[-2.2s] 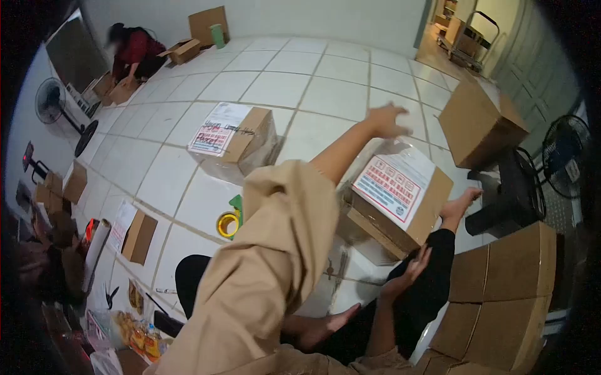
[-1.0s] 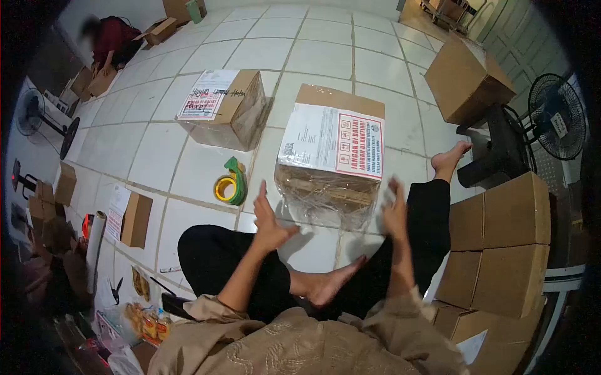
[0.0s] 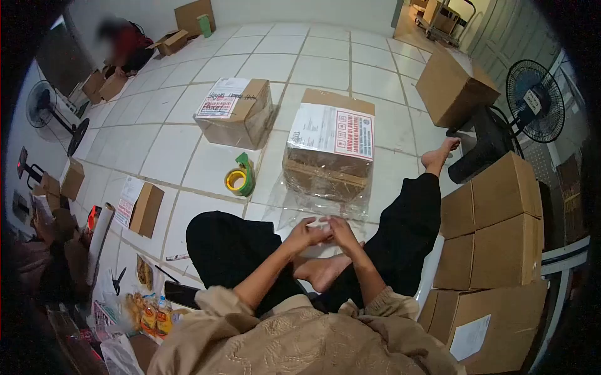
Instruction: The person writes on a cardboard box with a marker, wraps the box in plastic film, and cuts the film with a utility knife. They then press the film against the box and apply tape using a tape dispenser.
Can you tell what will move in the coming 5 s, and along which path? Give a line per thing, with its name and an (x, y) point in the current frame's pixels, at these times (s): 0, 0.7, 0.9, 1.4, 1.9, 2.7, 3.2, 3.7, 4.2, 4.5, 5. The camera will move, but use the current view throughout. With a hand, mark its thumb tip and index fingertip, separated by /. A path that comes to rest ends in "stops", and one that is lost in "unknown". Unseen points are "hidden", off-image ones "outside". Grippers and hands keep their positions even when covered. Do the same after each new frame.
left hand: (323, 227)/(319, 224) (272, 200)/(281, 201) (268, 201)/(277, 203) (296, 207)/(306, 205) (289, 200)/(294, 200) (292, 227)/(276, 231) (274, 209)/(262, 204) (259, 211)/(249, 204) (287, 211)/(284, 221) (282, 229)/(274, 227) (307, 214)/(312, 205)
right hand: (329, 214)/(320, 223) (341, 215)/(346, 206) (339, 216)/(348, 207) (359, 209)/(344, 199) (363, 209)/(349, 210) (349, 224)/(365, 215) (361, 213)/(365, 215) (361, 219)/(367, 218) (346, 217)/(347, 224) (351, 231)/(354, 239) (345, 225)/(347, 228)

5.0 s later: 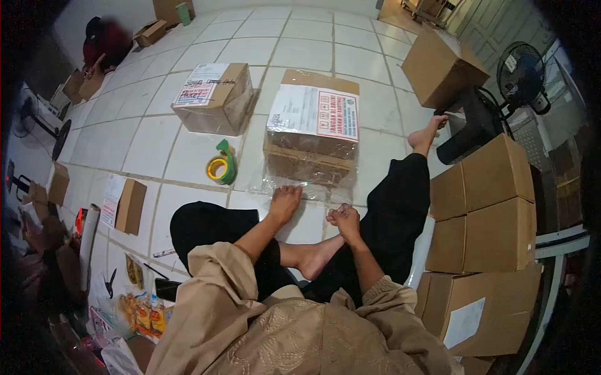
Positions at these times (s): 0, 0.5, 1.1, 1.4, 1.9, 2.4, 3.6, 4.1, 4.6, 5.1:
left hand: (292, 200)/(296, 190) (287, 216)/(284, 213) (317, 196)/(315, 199) (322, 218)/(323, 214) (317, 186)/(323, 187) (320, 206)/(323, 206) (270, 199)/(249, 187) (252, 186)/(241, 180) (240, 191)/(237, 195) (244, 199)/(234, 187)
right hand: (332, 209)/(334, 212) (345, 218)/(349, 215) (346, 206)/(351, 203) (345, 210)/(352, 199) (344, 208)/(351, 199) (336, 205)/(344, 194) (341, 199)/(349, 197) (353, 201)/(357, 205) (357, 204)/(360, 205) (357, 199)/(360, 204)

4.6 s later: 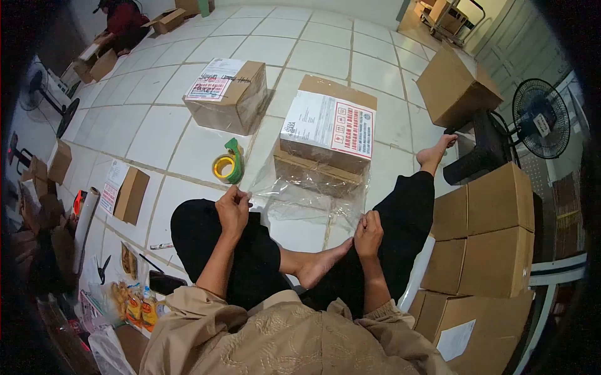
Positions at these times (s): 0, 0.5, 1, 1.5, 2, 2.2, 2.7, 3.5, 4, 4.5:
cardboard box with red and white labels: (327, 135) (327, 135) (327, 135) (327, 135) (327, 135) (327, 135) (327, 135) (327, 135) (327, 135) (333, 121)
clear plastic film: (308, 200) (308, 194) (308, 195) (313, 189) (314, 183) (318, 184) (320, 181) (316, 184) (311, 187) (328, 145)
left hand: (246, 194)/(243, 198) (250, 203)/(241, 190) (251, 191)/(245, 193) (273, 205)/(271, 204) (313, 191)/(313, 189) (316, 188)/(317, 182) (319, 187)/(321, 180) (314, 200)/(322, 186) (304, 201)/(284, 193) (312, 205)/(313, 199)
right hand: (363, 219)/(365, 220) (363, 214)/(365, 219) (345, 221)/(353, 220) (310, 179)/(294, 165) (302, 202)/(297, 186) (302, 228)/(306, 215) (339, 190)/(341, 193) (321, 180)/(324, 183) (322, 177)/(329, 178) (340, 139)/(346, 148)

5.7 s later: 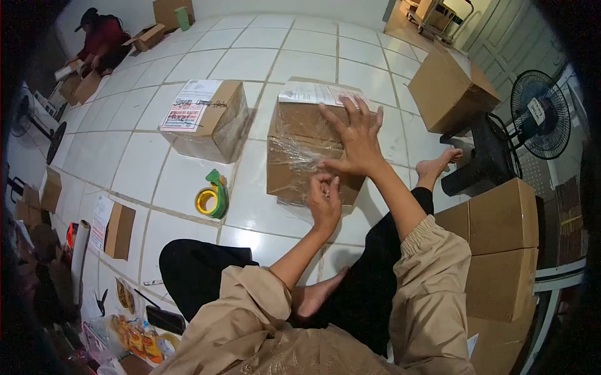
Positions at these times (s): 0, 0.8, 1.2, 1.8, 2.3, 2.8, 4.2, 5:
cardboard box with red and white labels: (317, 141) (317, 143) (320, 146) (319, 154) (318, 159) stops
clear plastic film: (308, 159) (308, 164) (307, 170) (305, 191) (308, 205) (312, 204) (307, 212) (307, 212)
green and yellow tape dispenser: (211, 198) (211, 198) (211, 198) (211, 198) (211, 198) (212, 192) (288, 292) (317, 269)
left hand: (337, 181)/(330, 177) (320, 173)/(318, 170) (308, 216)/(299, 212) (304, 206)/(308, 205) (296, 217)/(305, 212) (228, 205)/(226, 205) (276, 304)/(261, 307) (309, 284)/(312, 285)
right hand: (325, 164)/(323, 108) (326, 175)/(324, 108) (325, 184)/(323, 113) (317, 208)/(317, 154) (307, 247)/(305, 230) (294, 223)/(297, 218) (309, 253)/(306, 251) (324, 172)/(319, 163)

